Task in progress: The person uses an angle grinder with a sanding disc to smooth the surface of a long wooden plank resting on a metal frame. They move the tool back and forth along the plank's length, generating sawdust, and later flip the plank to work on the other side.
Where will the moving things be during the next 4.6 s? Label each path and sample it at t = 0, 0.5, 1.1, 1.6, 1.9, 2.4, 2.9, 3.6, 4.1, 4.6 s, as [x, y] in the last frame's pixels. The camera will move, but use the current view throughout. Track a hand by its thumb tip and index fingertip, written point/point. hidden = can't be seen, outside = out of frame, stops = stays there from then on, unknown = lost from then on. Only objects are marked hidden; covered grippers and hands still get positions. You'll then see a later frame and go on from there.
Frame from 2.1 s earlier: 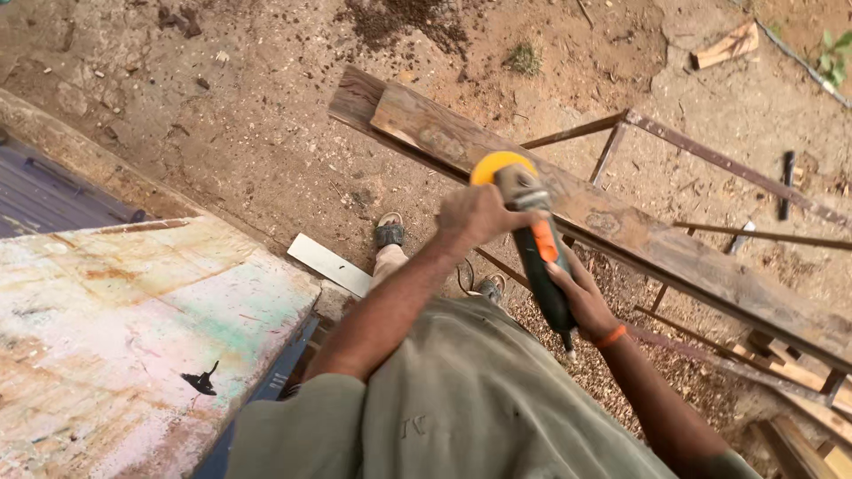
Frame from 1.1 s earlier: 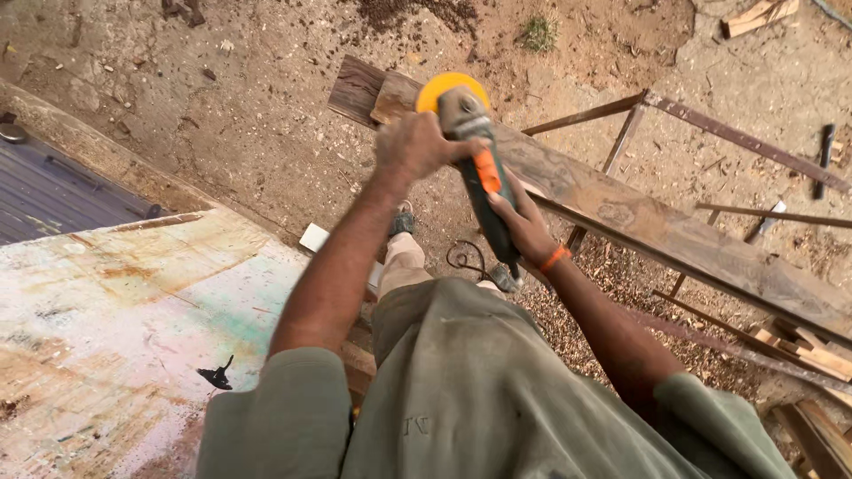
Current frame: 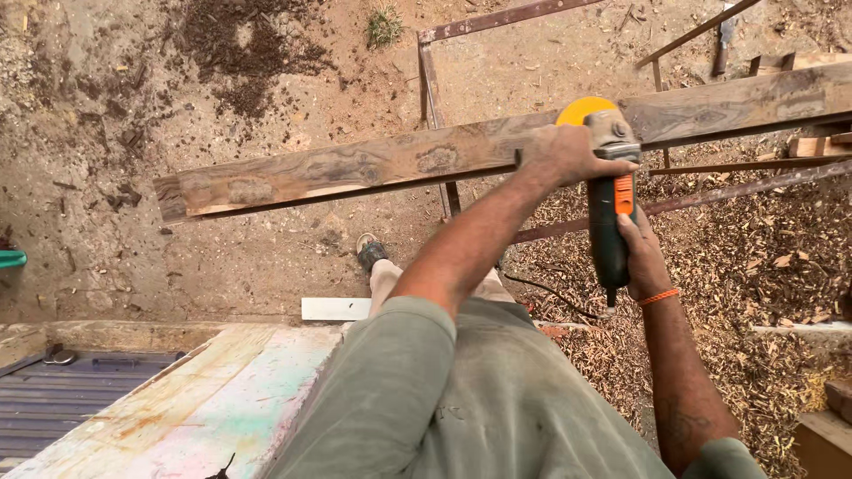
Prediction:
green angle grinder with yellow sanding disc: [611, 186] [418, 209] [548, 190] [433, 206] [240, 255] [448, 232] [492, 220] [249, 270] [263, 254] [492, 254]
left hand: [625, 176]/[577, 159] [415, 198]/[381, 201] [554, 174]/[516, 172] [438, 201]/[399, 187] [227, 248]/[209, 254] [441, 222]/[411, 220] [495, 218]/[450, 205] [232, 269]/[231, 295] [243, 247]/[244, 272] [484, 242]/[452, 232]
right hand: [615, 217]/[609, 197] [435, 238]/[442, 202] [557, 217]/[556, 193] [450, 231]/[450, 208] [263, 272]/[270, 242] [462, 254]/[466, 230] [506, 243]/[500, 226] [280, 290]/[288, 255] [297, 273]/[303, 243] [511, 283]/[509, 254]

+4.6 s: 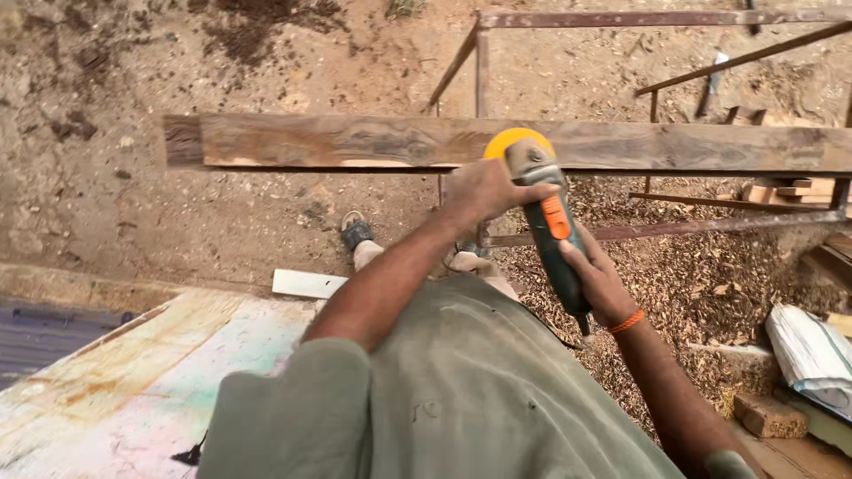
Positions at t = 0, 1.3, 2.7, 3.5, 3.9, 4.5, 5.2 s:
green angle grinder with yellow sanding disc: [549, 216] [602, 190] [389, 171] [379, 197] [397, 208] [592, 210] [630, 210]
left hand: [551, 198]/[507, 187] [626, 185]/[591, 151] [395, 170]/[357, 154] [368, 188]/[335, 206] [389, 197]/[351, 213] [601, 190]/[547, 183] [645, 186]/[587, 171]
right hand: [564, 248]/[561, 221] [607, 217]/[580, 217] [409, 200]/[407, 194] [404, 234]/[412, 205] [424, 251]/[425, 221] [600, 243]/[591, 229] [643, 239]/[626, 226]

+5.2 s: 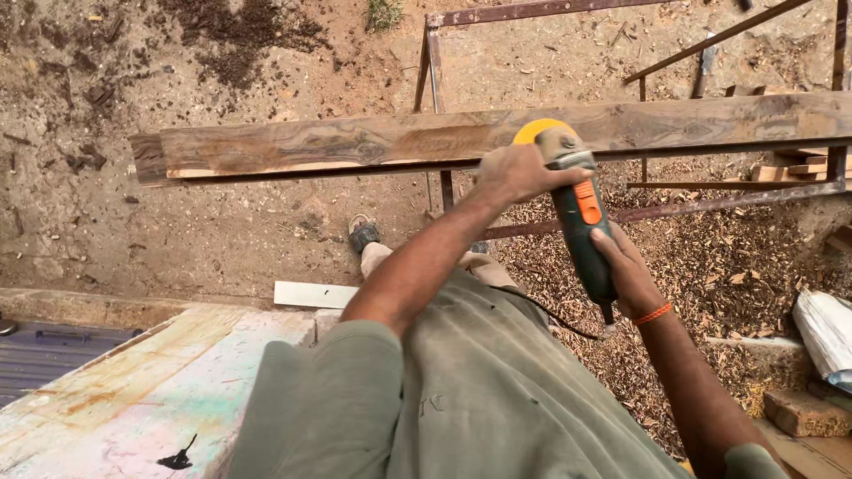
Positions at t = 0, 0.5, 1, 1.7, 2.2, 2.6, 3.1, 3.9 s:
green angle grinder with yellow sanding disc: [578, 204] [372, 182] [583, 168] [527, 188] [352, 190] [297, 200] [241, 188] [669, 179]
left hand: [582, 180]/[535, 170] [383, 168]/[332, 174] [599, 164]/[565, 133] [532, 180]/[492, 165] [349, 184]/[313, 171] [289, 191]/[260, 192] [237, 185]/[200, 184] [700, 162]/[669, 134]
right hand: [593, 232]/[581, 220] [404, 206]/[406, 194] [588, 199]/[562, 202] [544, 216]/[529, 218] [378, 215]/[375, 212] [328, 223]/[336, 223] [276, 214]/[286, 208] [681, 205]/[650, 208]

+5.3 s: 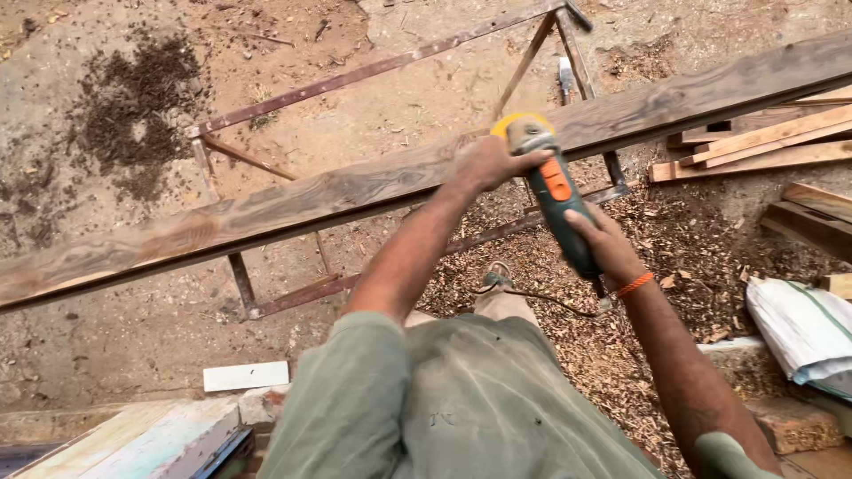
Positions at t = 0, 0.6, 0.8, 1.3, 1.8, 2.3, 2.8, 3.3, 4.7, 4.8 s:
green angle grinder with yellow sanding disc: [551, 184] [388, 195] [343, 230] [692, 172] [519, 182] [541, 182] outside [677, 167] [669, 163] [727, 153]
left hand: [549, 159]/[516, 156] [388, 187]/[349, 180] [334, 218]/[315, 228] [719, 156]/[672, 131] [536, 174]/[485, 175] [537, 171]/[496, 186] outside [694, 154]/[637, 158] [662, 151]/[614, 165] [717, 142]/[665, 152]
right hand: [569, 215]/[561, 205] [411, 219]/[411, 218] [374, 248]/[376, 232] [718, 197]/[690, 204] [535, 212]/[526, 200] [571, 205]/[559, 211] outside [705, 193]/[674, 192] [721, 185]/[685, 171] [780, 179]/[743, 166]

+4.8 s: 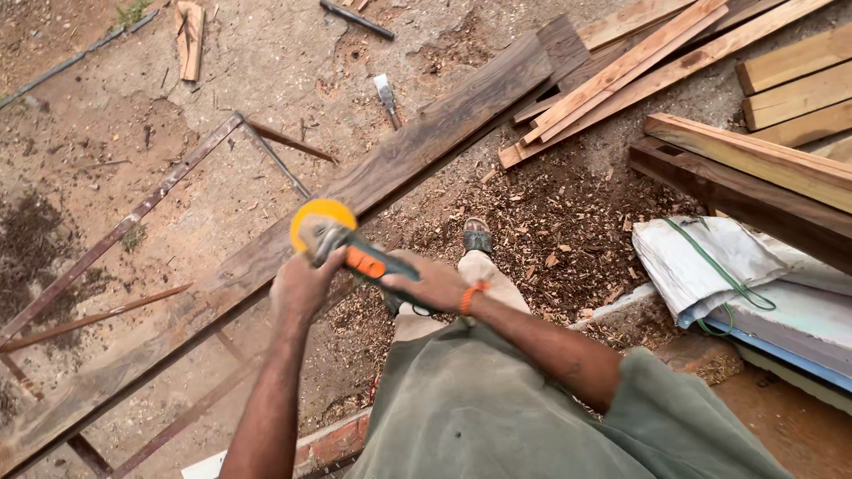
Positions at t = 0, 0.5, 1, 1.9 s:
green angle grinder with yellow sanding disc: [359, 257] [537, 153] [306, 306] [406, 251]
left hand: [343, 253]/[321, 268] [546, 136]/[508, 115] [289, 303]/[276, 321] [402, 250]/[367, 261]
right hand: [387, 282]/[389, 256] [560, 177]/[548, 176] [339, 325]/[344, 300] [439, 270]/[435, 250]

